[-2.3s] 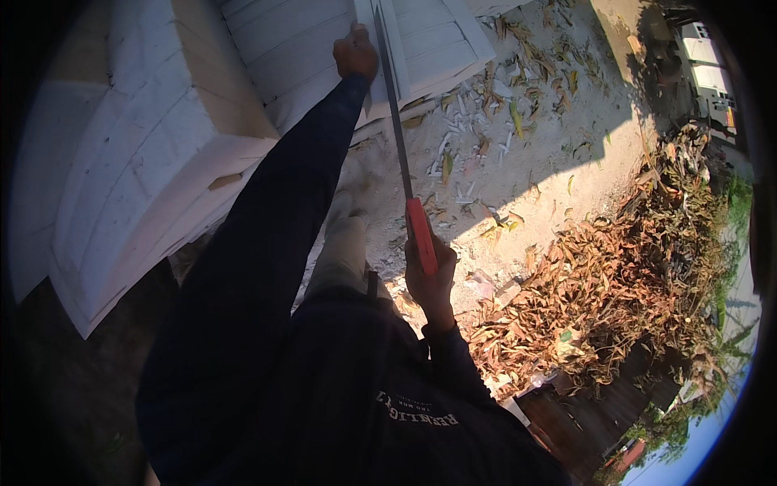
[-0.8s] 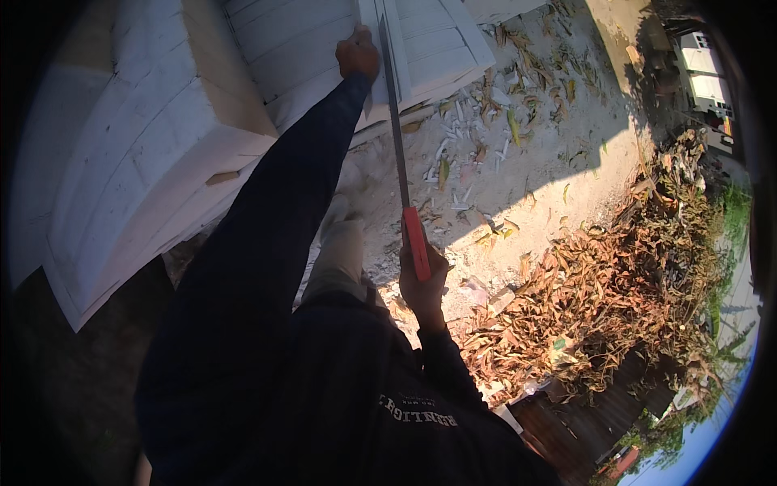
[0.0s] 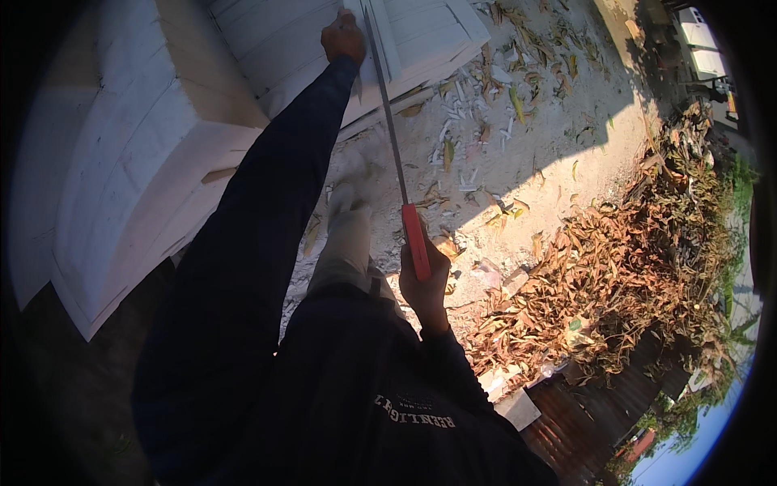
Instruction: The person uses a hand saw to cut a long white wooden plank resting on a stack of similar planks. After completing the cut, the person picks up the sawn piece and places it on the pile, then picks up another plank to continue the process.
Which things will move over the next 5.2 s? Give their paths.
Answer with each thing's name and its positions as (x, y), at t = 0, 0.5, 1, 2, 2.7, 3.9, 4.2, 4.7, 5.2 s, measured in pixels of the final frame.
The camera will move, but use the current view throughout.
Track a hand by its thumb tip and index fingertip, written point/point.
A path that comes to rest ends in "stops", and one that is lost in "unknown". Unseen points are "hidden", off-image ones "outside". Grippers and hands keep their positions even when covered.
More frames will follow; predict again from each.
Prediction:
hand saw with red handle: (396, 152) (393, 108) (452, 173) hidden (539, 181) (517, 187) (535, 106) (480, 57) (454, 42)
long white plank with saw cuts: (370, 30) (378, 32) (377, 28) (343, 13) (398, 0) outside outside outside outside
left hand: (345, 13)/(343, 15) (359, 13)/(360, 19) (359, 13)/(359, 21) outside (399, 3)/outside outside outside outside/(394, 0) (428, 1)/outside
right hand: (410, 237)/(417, 206) (409, 203)/(415, 171) (465, 304)/(466, 310) (477, 284)/(471, 288) (545, 209)/(542, 204) (509, 226)/(513, 219) (536, 155)/(536, 151) (485, 146)/(493, 121) (460, 124)/(472, 98)

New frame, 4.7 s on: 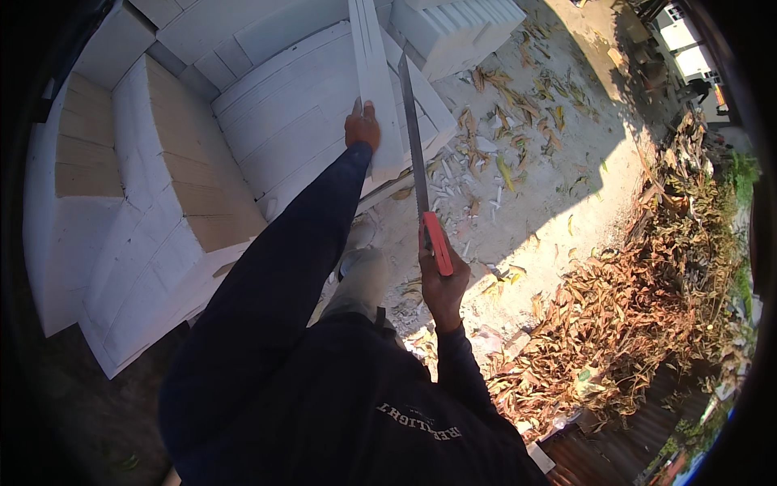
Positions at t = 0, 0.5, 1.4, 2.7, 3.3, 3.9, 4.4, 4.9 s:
hand saw with red handle: (419, 168) (394, 158) (387, 145) (387, 117) (387, 118) (391, 154) (389, 139) (391, 138)
right hand: (427, 253)/(436, 226) (403, 237)/(414, 210) (396, 212)/(400, 184) (394, 186)/(403, 163) (402, 180)/(407, 165) (405, 223)/(409, 207) (398, 209)/(402, 187) (409, 203)/(410, 188)

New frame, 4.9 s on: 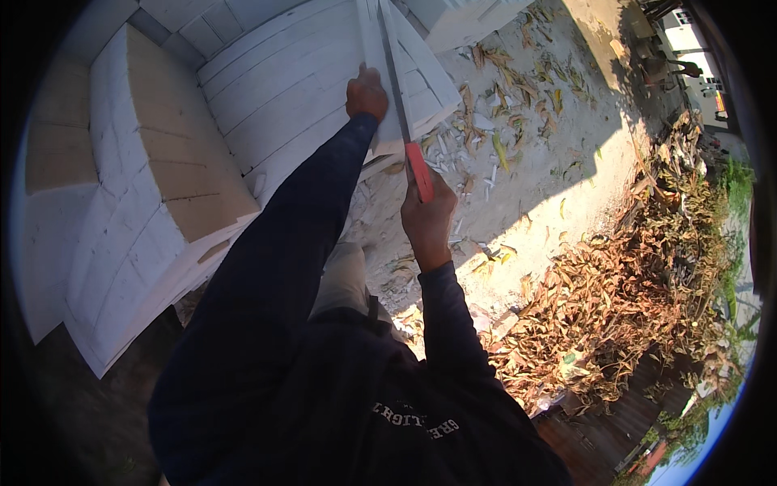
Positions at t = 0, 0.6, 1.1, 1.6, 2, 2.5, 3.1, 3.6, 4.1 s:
hand saw with red handle: (399, 109) (402, 134) (402, 105) (405, 118) (402, 121) (409, 160) (404, 126) (406, 116) (407, 130)
right hand: (417, 181)/(417, 165) (413, 212)/(419, 189) (411, 185)/(416, 164) (416, 205)/(422, 183) (417, 203)/(421, 181) (420, 232)/(424, 213) (421, 209)/(424, 191) (421, 185)/(422, 169) (421, 200)/(422, 184)

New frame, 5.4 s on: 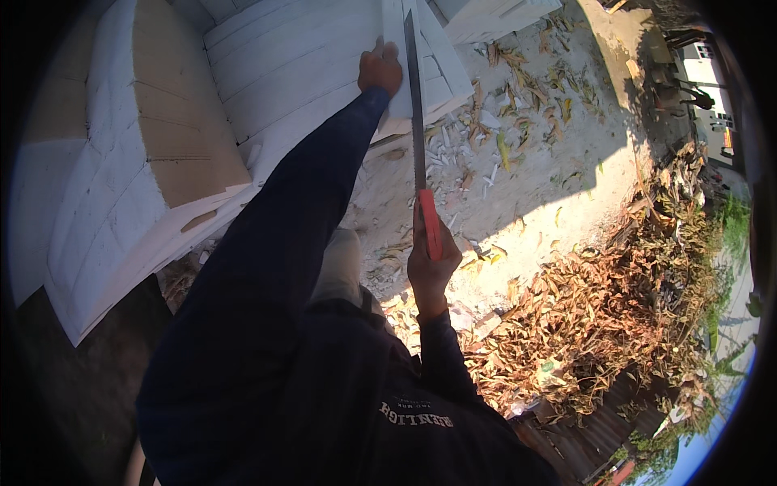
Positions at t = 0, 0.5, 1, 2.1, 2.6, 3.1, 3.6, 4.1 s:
hand saw with red handle: (419, 143) (421, 148) (421, 107) (423, 139) (419, 127) (421, 132) (448, 176) (417, 139)
right hand: (421, 219)/(426, 206) (422, 225)/(426, 213) (431, 187)/(434, 171) (428, 221)/(429, 208) (424, 204)/(429, 191) (423, 211)/(430, 196) (443, 288)/(457, 270) (418, 227)/(432, 206)

